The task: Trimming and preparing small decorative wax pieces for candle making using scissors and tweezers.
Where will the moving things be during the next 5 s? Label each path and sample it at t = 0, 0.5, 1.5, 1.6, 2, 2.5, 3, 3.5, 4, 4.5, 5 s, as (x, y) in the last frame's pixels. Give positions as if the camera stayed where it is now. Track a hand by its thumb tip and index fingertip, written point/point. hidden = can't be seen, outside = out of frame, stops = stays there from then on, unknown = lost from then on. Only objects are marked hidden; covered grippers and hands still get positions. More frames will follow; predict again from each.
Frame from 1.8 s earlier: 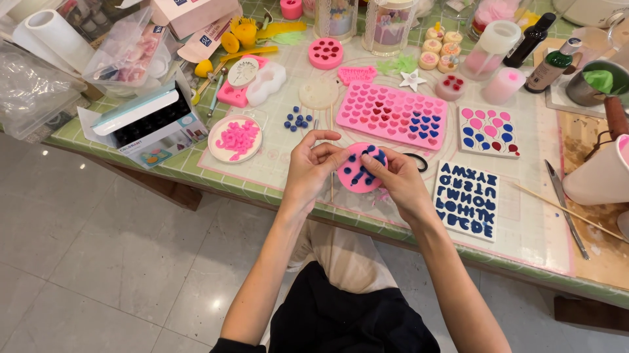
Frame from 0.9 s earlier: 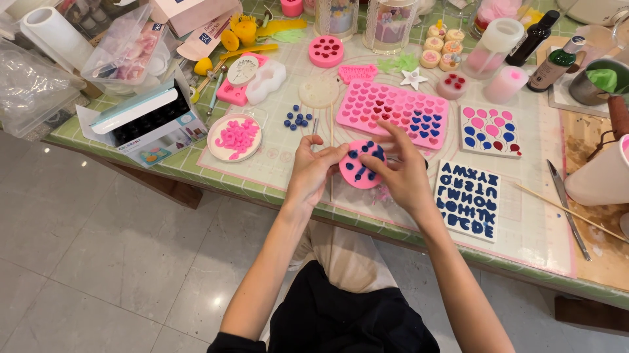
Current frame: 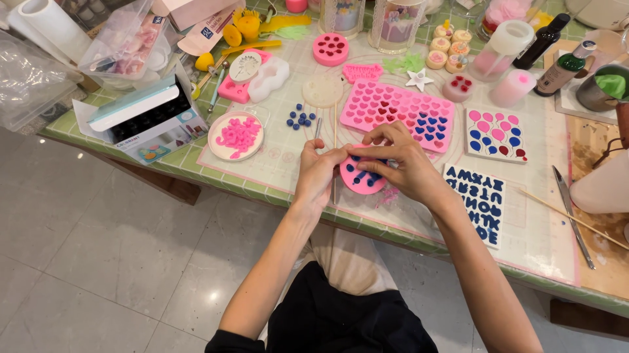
round pink silicone mold with blue wax: (363, 171) (363, 162) (342, 159) stops
small blue wax berry: (362, 158) (367, 142) (379, 160) (373, 158) (377, 162) (384, 159) (400, 152) (395, 144) (391, 131) (391, 135) (392, 137)
left hand: (343, 148)/(325, 141) (347, 141)/(320, 133) (375, 164)/(374, 152) (373, 165)/(371, 153) (374, 166)/(376, 160) (381, 162)/(377, 151) (400, 155)/(399, 146) (392, 143)/(395, 141) (383, 127)/(392, 124) (385, 129)/(389, 132) (387, 130)/(388, 133)
right hand: (358, 172)/(350, 149) (364, 156)/(365, 142) (391, 158)/(373, 162) (390, 159)/(374, 161) (381, 169)/(381, 157) (398, 157)/(381, 155) (414, 156)/(396, 157) (405, 150)/(389, 151) (392, 138)/(396, 122) (394, 142)/(392, 132) (395, 143)/(389, 133)

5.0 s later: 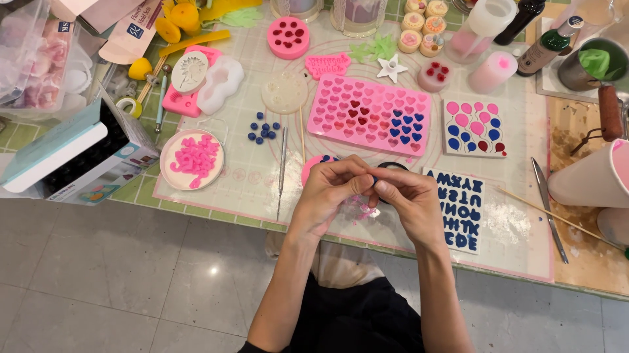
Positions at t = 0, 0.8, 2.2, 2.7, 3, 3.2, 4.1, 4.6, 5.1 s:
left hand: (368, 180)/(369, 181) (368, 180)/(371, 183) (376, 188)/(378, 174) (381, 193)/(379, 180) (379, 191)/(377, 178) (373, 189)/(372, 176) (358, 180)/(363, 173) (365, 180)/(374, 186) (383, 177)/(386, 162)
right hand: (378, 185)/(370, 171) (378, 185)/(370, 173) (387, 184)/(377, 177) (393, 188)/(381, 179) (386, 185)/(378, 177) (389, 182)/(376, 175) (385, 184)/(378, 167) (378, 188)/(385, 176) (402, 180)/(382, 169)

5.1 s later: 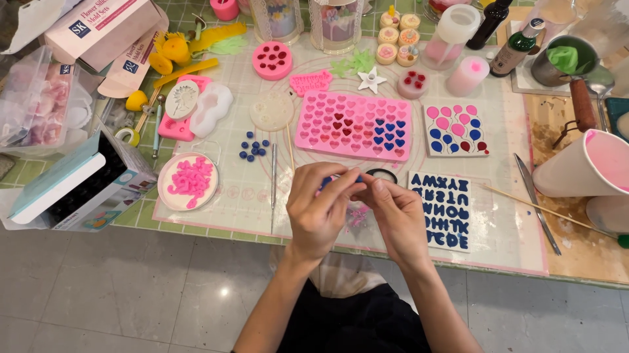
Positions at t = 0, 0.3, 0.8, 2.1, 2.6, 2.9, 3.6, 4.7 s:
small blue wax berry: (360, 179) (366, 183) (367, 185) (359, 177) (353, 178) (353, 179) (346, 182) (337, 186)
left hand: (357, 182)/(355, 166) (358, 186)/(360, 164) (359, 188)/(365, 176) (357, 183)/(356, 167) (349, 184)/(353, 165) (351, 183)/(350, 171) (345, 185)/(344, 173) (338, 193)/(341, 180)
right hand: (379, 183)/(360, 174) (378, 185)/(360, 180) (377, 187)/(358, 184) (373, 178)/(352, 178) (367, 178)/(349, 181) (367, 179)/(349, 181) (362, 181)/(344, 183) (351, 189)/(337, 188)

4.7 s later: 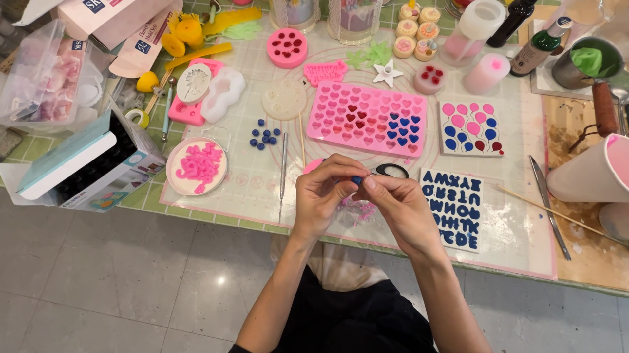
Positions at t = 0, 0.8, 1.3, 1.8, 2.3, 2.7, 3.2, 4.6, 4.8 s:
round pink silicone mold with blue wax: (316, 169) (316, 169) (316, 169) (316, 169) (309, 189) (300, 190) (307, 193) (308, 199) (308, 199)
small blue wax berry: (357, 180) (334, 173) (358, 173) (239, 135) (249, 134) stops
small blue wax berry: hidden hidden hidden hidden hidden hidden (321, 170) (349, 176) (351, 182)
left hand: (357, 187)/(362, 174) (333, 176)/(333, 164) (356, 177)/(355, 167) (243, 140)/(241, 132) (246, 144)/(251, 132) (304, 174)/(305, 159) (320, 172)/(313, 157) (344, 185)/(343, 166) (350, 189)/(350, 174)
right hand: (369, 184)/(354, 182) (350, 191)/(344, 163) (375, 186)/(366, 172) (369, 195)/(372, 186) (331, 199)/(346, 168) (328, 202)/(341, 169) (319, 196)/(324, 167) (360, 174)/(350, 179) (359, 180)/(350, 183)

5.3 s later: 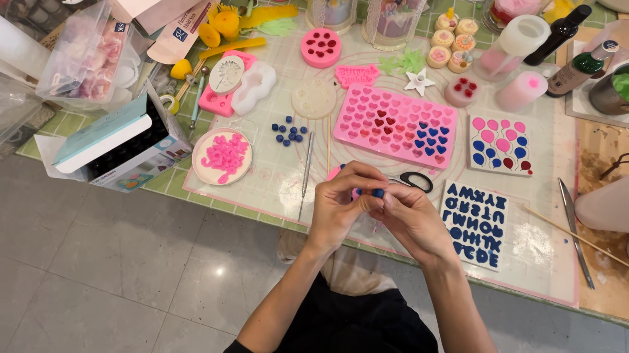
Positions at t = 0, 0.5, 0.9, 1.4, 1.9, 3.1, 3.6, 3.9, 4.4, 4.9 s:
small blue wax berry: (377, 193) (380, 197) (381, 191) (378, 188) (380, 193) (380, 198) (381, 196) (385, 198) (389, 196) (393, 193)
left hand: (382, 205)/(382, 188) (386, 207)/(386, 191) (380, 202)/(385, 184) (378, 195)/(383, 182) (381, 194)/(383, 184) (379, 201)/(385, 191) (383, 201)/(386, 191) (383, 200)/(386, 190) (382, 197)/(392, 185) (389, 199)/(397, 183)

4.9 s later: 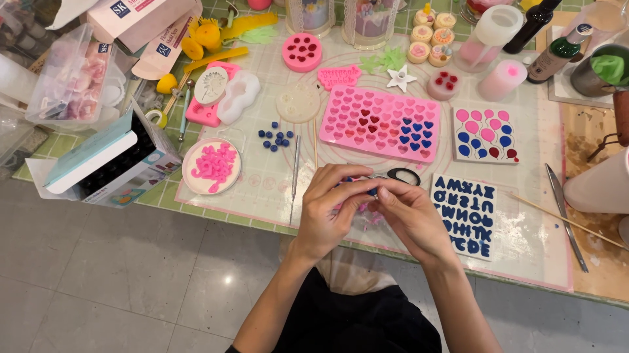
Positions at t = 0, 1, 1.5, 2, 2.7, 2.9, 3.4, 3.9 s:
small blue wax berry: (374, 191) (374, 192) (372, 189) (376, 188) (371, 174) (370, 175) (352, 174) (363, 178)
left hand: (368, 197)/(374, 180) (373, 195)/(376, 181) (371, 197)/(371, 185) (374, 193)/(372, 182) (365, 178)/(370, 165) (363, 178)/(367, 164) (346, 177)/(361, 170) (358, 182)/(371, 174)
right hand: (384, 192)/(368, 185) (386, 192)/(370, 188) (387, 193)/(372, 194) (388, 193)/(371, 185) (380, 177)/(367, 171) (380, 176)/(368, 172) (377, 180)/(356, 178) (372, 184)/(363, 184)

